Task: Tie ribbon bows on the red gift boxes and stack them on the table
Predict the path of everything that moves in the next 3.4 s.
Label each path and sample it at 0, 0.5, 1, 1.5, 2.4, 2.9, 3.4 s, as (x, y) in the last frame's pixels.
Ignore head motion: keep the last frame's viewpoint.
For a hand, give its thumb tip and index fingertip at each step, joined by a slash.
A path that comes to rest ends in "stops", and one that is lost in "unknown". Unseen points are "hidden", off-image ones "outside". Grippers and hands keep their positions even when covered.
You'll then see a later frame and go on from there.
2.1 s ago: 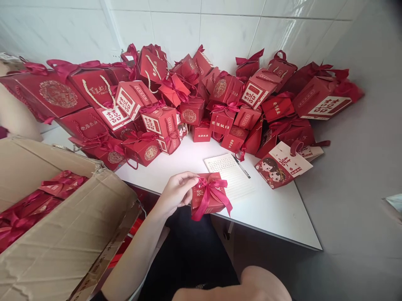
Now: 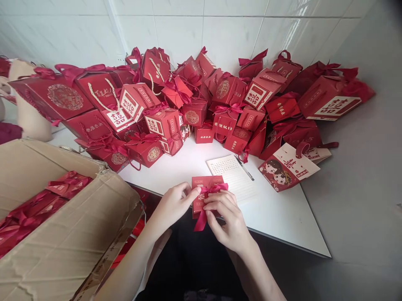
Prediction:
red gift box with ribbon bow: (207, 196) (207, 196) (207, 196) (208, 197) (209, 198) (210, 189) (215, 195)
left hand: (199, 187)/(188, 198) (196, 186)/(191, 192) (192, 185)/(192, 183) (198, 184)/(190, 196) (190, 182)/(188, 193) (197, 191)/(197, 193) (218, 240)/(238, 246)
right hand: (210, 211)/(205, 213) (210, 212)/(203, 214) (213, 215)/(205, 216) (224, 181)/(230, 196) (236, 190)/(230, 187) (213, 208)/(230, 172) (216, 215)/(267, 190)

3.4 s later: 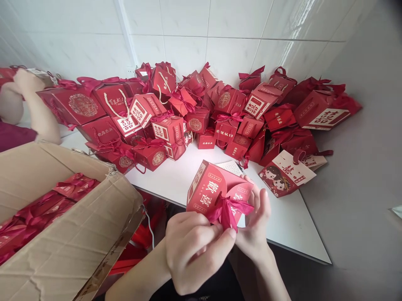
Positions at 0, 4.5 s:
left hand: (221, 235)/(240, 238) (163, 164)/(158, 162)
right hand: (218, 215)/(265, 190) (242, 169)/(243, 168)

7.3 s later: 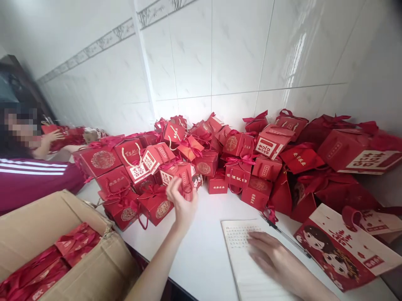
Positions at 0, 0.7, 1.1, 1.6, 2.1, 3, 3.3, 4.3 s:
red gift box with ribbon and cord handles: (177, 176) (182, 183) (222, 252) (224, 255) (223, 255) (215, 270) (216, 271) (223, 285)
left hand: (192, 188)/(180, 177) (186, 200)/(160, 176) (210, 286)/(197, 226) (206, 242)/(204, 249) (203, 247)/(200, 259) (124, 238)/(120, 247) (174, 256)/(177, 240) (210, 275)/(195, 285)
right hand: (252, 255)/(246, 243) (252, 250)/(246, 242) (253, 234)/(248, 241) (227, 223)/(230, 235) (226, 229)/(231, 235) (298, 239)/(302, 229) (254, 245)/(251, 237) (244, 297)/outside

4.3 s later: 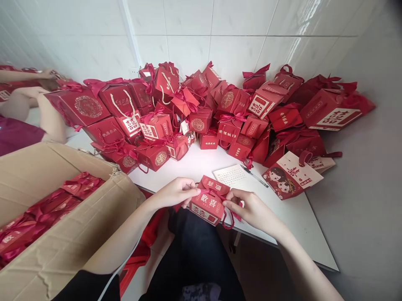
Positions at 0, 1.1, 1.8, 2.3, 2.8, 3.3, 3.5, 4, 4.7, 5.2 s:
red gift box with ribbon and cord handles: (210, 200) (206, 197) (208, 200) (205, 195) (203, 193) (205, 199) (206, 198) (205, 196) (203, 194) (199, 191)
left hand: (202, 191)/(192, 198) (205, 172)/(201, 176) (204, 190)/(205, 191) (206, 193)/(205, 190) (200, 190)/(203, 187) (200, 183)/(201, 184) (200, 183)/(201, 185) (207, 185)/(204, 186) (168, 160)/(169, 162) (152, 154)/(159, 161)
right hand: (224, 200)/(229, 207) (218, 197)/(223, 206) (214, 188)/(212, 194) (214, 186)/(212, 191) (211, 189)/(209, 192) (209, 188)/(210, 188) (209, 184)/(210, 189) (208, 181)/(211, 189) (209, 190)/(208, 191) (211, 177)/(213, 183)

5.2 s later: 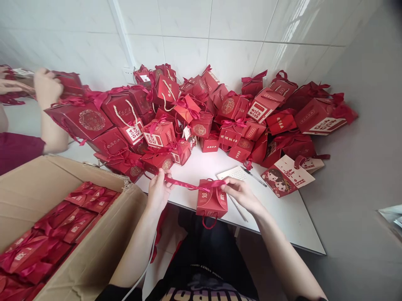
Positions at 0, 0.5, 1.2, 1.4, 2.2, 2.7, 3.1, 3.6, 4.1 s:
left hand: (165, 167)/(170, 172) (176, 174)/(176, 175) (168, 165)/(169, 169) (159, 161)/(161, 164) (218, 148)/(216, 157) (229, 153)/(227, 165) (227, 143)/(232, 149) (218, 137)/(220, 142) (223, 157)/(231, 163)
right hand: (221, 186)/(223, 190) (278, 182)/(271, 188) (293, 187)/(282, 182) (287, 177)/(268, 183) (239, 142)/(213, 136) (218, 126)/(204, 136) (247, 113)/(230, 107) (226, 162)/(221, 163) (218, 163)/(221, 158)

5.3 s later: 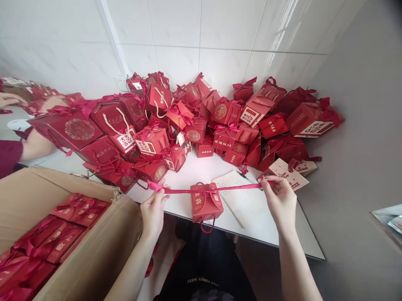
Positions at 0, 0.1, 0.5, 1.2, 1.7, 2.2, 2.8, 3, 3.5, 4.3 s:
left hand: (164, 189)/(167, 187) (163, 194)/(166, 195) (167, 197)/(165, 187) (194, 193)/(193, 206) (192, 198)/(185, 207) (189, 199)/(180, 208) (192, 193)/(192, 199) (194, 193)/(195, 198) (208, 182)/(213, 180) (204, 197)/(206, 195)
right hand: (261, 180)/(264, 179) (263, 184)/(266, 183) (249, 190)/(251, 188) (221, 192)/(220, 195) (225, 190)/(225, 198) (227, 194)/(229, 202) (209, 189)/(204, 190) (206, 189)/(201, 191) (206, 191)/(211, 188) (208, 191)/(210, 190)

